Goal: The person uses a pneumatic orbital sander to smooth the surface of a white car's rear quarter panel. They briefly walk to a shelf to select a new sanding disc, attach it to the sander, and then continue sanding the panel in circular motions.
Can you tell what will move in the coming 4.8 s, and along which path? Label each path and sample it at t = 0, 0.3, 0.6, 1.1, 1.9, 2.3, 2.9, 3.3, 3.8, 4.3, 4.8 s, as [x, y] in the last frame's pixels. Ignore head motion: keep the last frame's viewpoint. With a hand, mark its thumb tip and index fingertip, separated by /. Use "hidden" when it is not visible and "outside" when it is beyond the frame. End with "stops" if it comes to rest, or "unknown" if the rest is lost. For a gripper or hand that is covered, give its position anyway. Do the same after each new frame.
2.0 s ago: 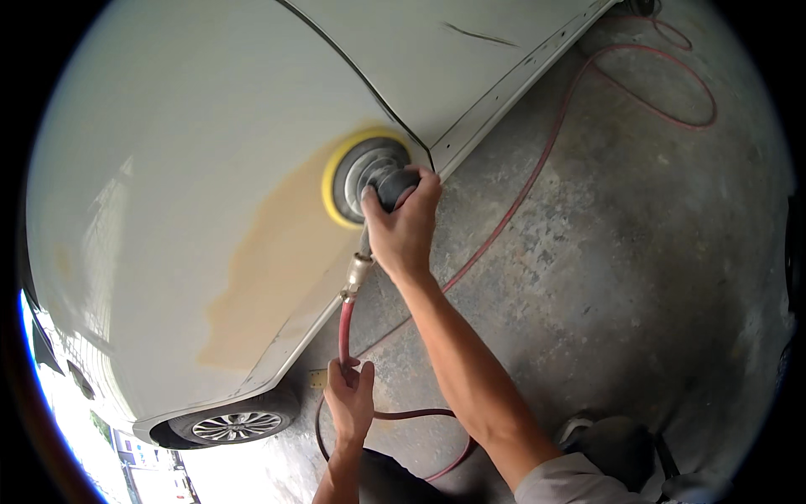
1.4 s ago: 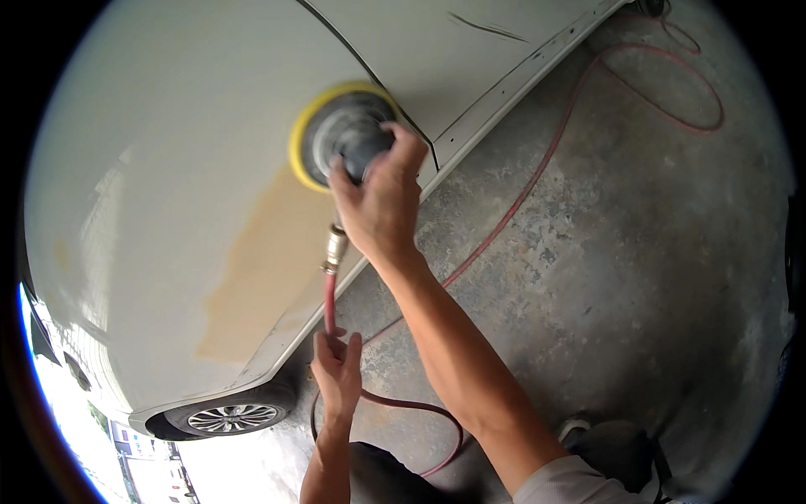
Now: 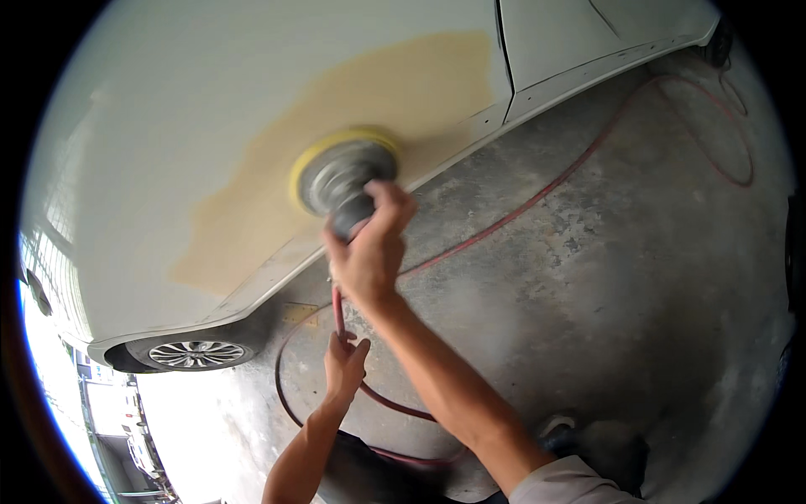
pneumatic orbital sander with yellow pad: [345, 183] [468, 120] [327, 187] [347, 193] [258, 256] [211, 311] [229, 304] [207, 288] [227, 274] [239, 243] [233, 190]
red air hose: [343, 340] [366, 295] [303, 339] [299, 340] [264, 368] [246, 392] [311, 380] [319, 368] [320, 368] [324, 360] [285, 359]
left hand: [365, 341]/[354, 340] [387, 306]/[369, 300] [325, 345]/[309, 343] [318, 345]/[305, 343] [279, 368]/[271, 370] [258, 389]/[254, 393] [326, 381]/[317, 381] [334, 372]/[328, 369] [339, 372]/[331, 368] [345, 369]/[331, 361] [311, 362]/[299, 359]
right hand: [331, 220]/[375, 181] [466, 120]/[516, 117] [314, 211]/[369, 179] [335, 217]/[387, 188] [252, 275]/[287, 247] [212, 332]/[218, 311] [242, 325]/[228, 308] [229, 318]/[203, 297] [240, 303]/[222, 277] [252, 281]/[243, 245] [234, 244]/[246, 186]

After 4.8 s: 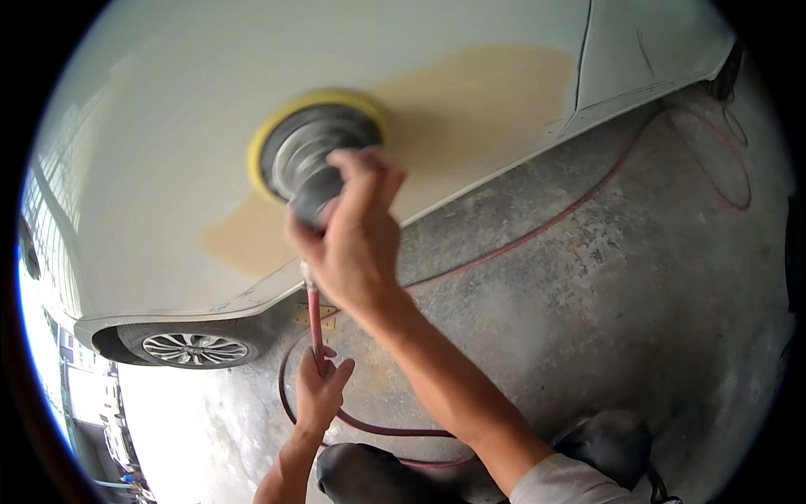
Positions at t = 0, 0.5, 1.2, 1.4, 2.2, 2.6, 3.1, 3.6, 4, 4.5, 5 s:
pneumatic orbital sander with yellow pad: [316, 155] [355, 119] [549, 77] [525, 110] [239, 301] [203, 302] [151, 302] [154, 262] [313, 352] [295, 288] [385, 221]
red air hose: [319, 359] [323, 349] [428, 285] [404, 288] [310, 389] [331, 386] [289, 385] [309, 365] [373, 440] [257, 406] [294, 371]
left hand: [349, 364]/[333, 360] [355, 355]/[336, 350] [461, 300]/[443, 290] [434, 306]/[415, 298] [326, 391]/[323, 394] [345, 388]/[344, 384] [305, 389]/[302, 383] [328, 375]/[322, 366] [360, 435]/[360, 418] [250, 454]/[251, 451] [290, 419]/[289, 415]
right hand: [299, 218]/[340, 151] [324, 189]/[383, 118] [548, 89]/[576, 84] [532, 122]/[566, 120] [256, 331]/[238, 308] [232, 334]/[196, 316] [179, 325]/[146, 316] [187, 284]/[148, 263] [331, 370]/[329, 335] [288, 300]/[321, 298] [390, 226]/[411, 234]

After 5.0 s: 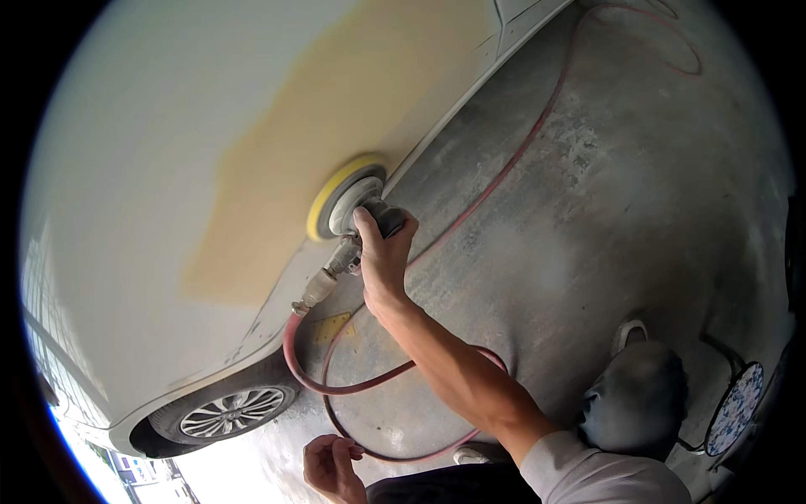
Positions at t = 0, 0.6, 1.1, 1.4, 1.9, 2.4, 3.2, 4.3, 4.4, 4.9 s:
pneumatic orbital sander with yellow pad: [355, 207] [473, 69] [464, 76] [455, 110] [500, 96] [501, 107] [503, 117] [502, 95] [504, 109] [483, 137]
red air hose: [322, 389] [422, 256] [427, 249] [449, 264] [450, 234] [445, 238] [439, 235] [436, 226] [429, 236] [408, 278]
left hand: [337, 440]/[335, 436] [406, 363]/[403, 360] [418, 352]/[416, 348] [427, 335]/[424, 334] [438, 342]/[435, 338] [440, 340]/[437, 336] [439, 312]/[436, 308] [448, 310]/[443, 306] [450, 314]/[444, 308] [465, 330]/[457, 319]
right hand: [361, 208]/[386, 210] [481, 69]/[491, 87] [471, 77]/[484, 92] [462, 114]/[482, 114] [502, 94]/[525, 102] [505, 104]/[519, 116] [501, 120]/[526, 123] [498, 98]/[528, 95] [504, 103]/[526, 109] [485, 132]/[502, 135]

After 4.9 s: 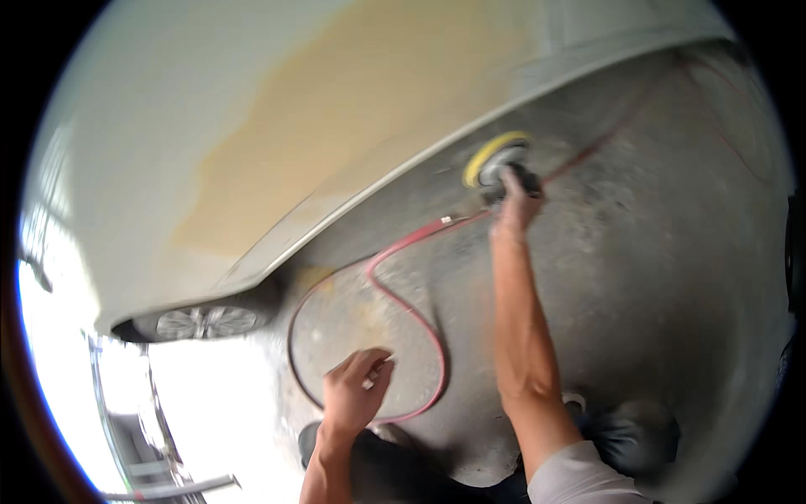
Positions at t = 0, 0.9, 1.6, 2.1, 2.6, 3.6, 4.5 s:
pneumatic orbital sander with yellow pad: [504, 169] [514, 175] [521, 161] [540, 106] [537, 127] [218, 46] [144, 18]
red air hose: [377, 283] [395, 297] [430, 315] [434, 356] [407, 334] [285, 412] [457, 325]
left hand: [388, 366]/[385, 355] [242, 236]/[248, 215] [136, 173]/[102, 119] [184, 176]/[170, 130] [146, 175]/[99, 155] [355, 289]/[300, 232] [488, 339]/[467, 334]
right hand: [505, 167]/[527, 171] [509, 184]/[544, 195] [503, 181]/[555, 180] [530, 150]/[604, 133] [531, 157]/[595, 132] [227, 120]/outside unknown

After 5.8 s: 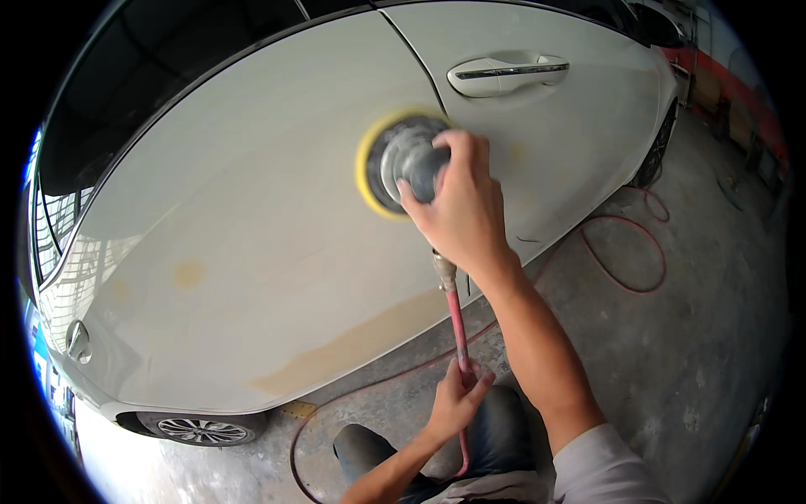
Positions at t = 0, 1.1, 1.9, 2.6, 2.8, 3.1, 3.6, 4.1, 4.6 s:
pneumatic orbital sander with yellow pad: [409, 165] [351, 208] [189, 259] [165, 267] [216, 229] [155, 305] [251, 276] [306, 262] [322, 283]
red air hose: [466, 370] [456, 370] [391, 377] [363, 409] [345, 416] [328, 420] [352, 431] [398, 425] [410, 431]
left hand: [490, 379]/[474, 374] [480, 376]/[466, 372] [414, 381]/[401, 376] [383, 422]/[376, 404] [360, 431]/[355, 414] [345, 433]/[343, 423] [370, 435]/[364, 427] [418, 433]/[408, 424] [428, 440]/[418, 430]
right hand: [410, 185]/[442, 145] [346, 243]/[370, 196] [200, 289]/[184, 260] [176, 291]/[164, 259] [214, 240]/[231, 208] [168, 333]/[151, 313] [255, 296]/[265, 271] [306, 288]/[324, 258] [318, 308]/[335, 280]

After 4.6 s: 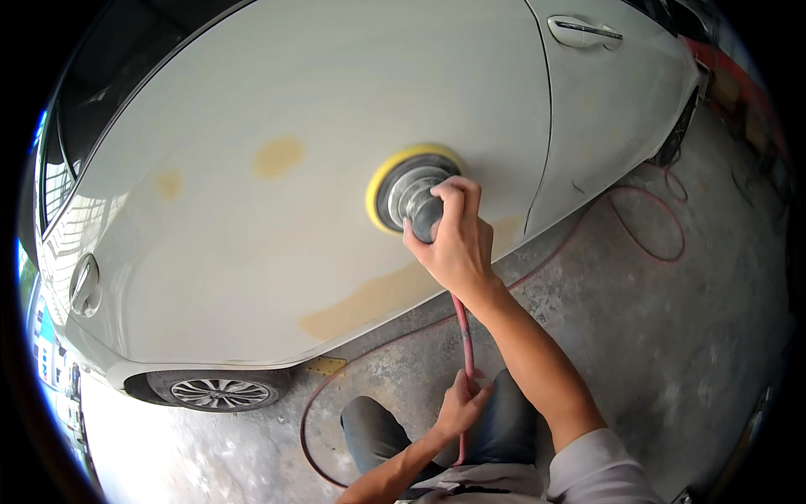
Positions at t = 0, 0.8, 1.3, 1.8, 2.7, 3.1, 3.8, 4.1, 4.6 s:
pneumatic orbital sander with yellow pad: [417, 194] [451, 158] [493, 114] [434, 189] [385, 193] [344, 237] [281, 260] [243, 235] [276, 258]
red air hose: [470, 377] [476, 368] [475, 351] [478, 373] [432, 386] [426, 390] [417, 397] [413, 393] [426, 402]
left hand: [490, 386]/[477, 376] [498, 382]/[484, 371] [498, 361]/[484, 351] [500, 384]/[485, 375] [451, 395]/[440, 385] [444, 401]/[433, 391] [436, 409]/[428, 397] [434, 406]/[425, 393] [443, 412]/[434, 399]
right hand: [407, 224]/[435, 190] [444, 179]/[478, 150] [490, 122]/[530, 104] [427, 213]/[455, 180] [378, 217]/[409, 187] [338, 251]/[357, 221] [286, 284]/[282, 259] [253, 261]/[247, 231] [284, 287]/[280, 258]

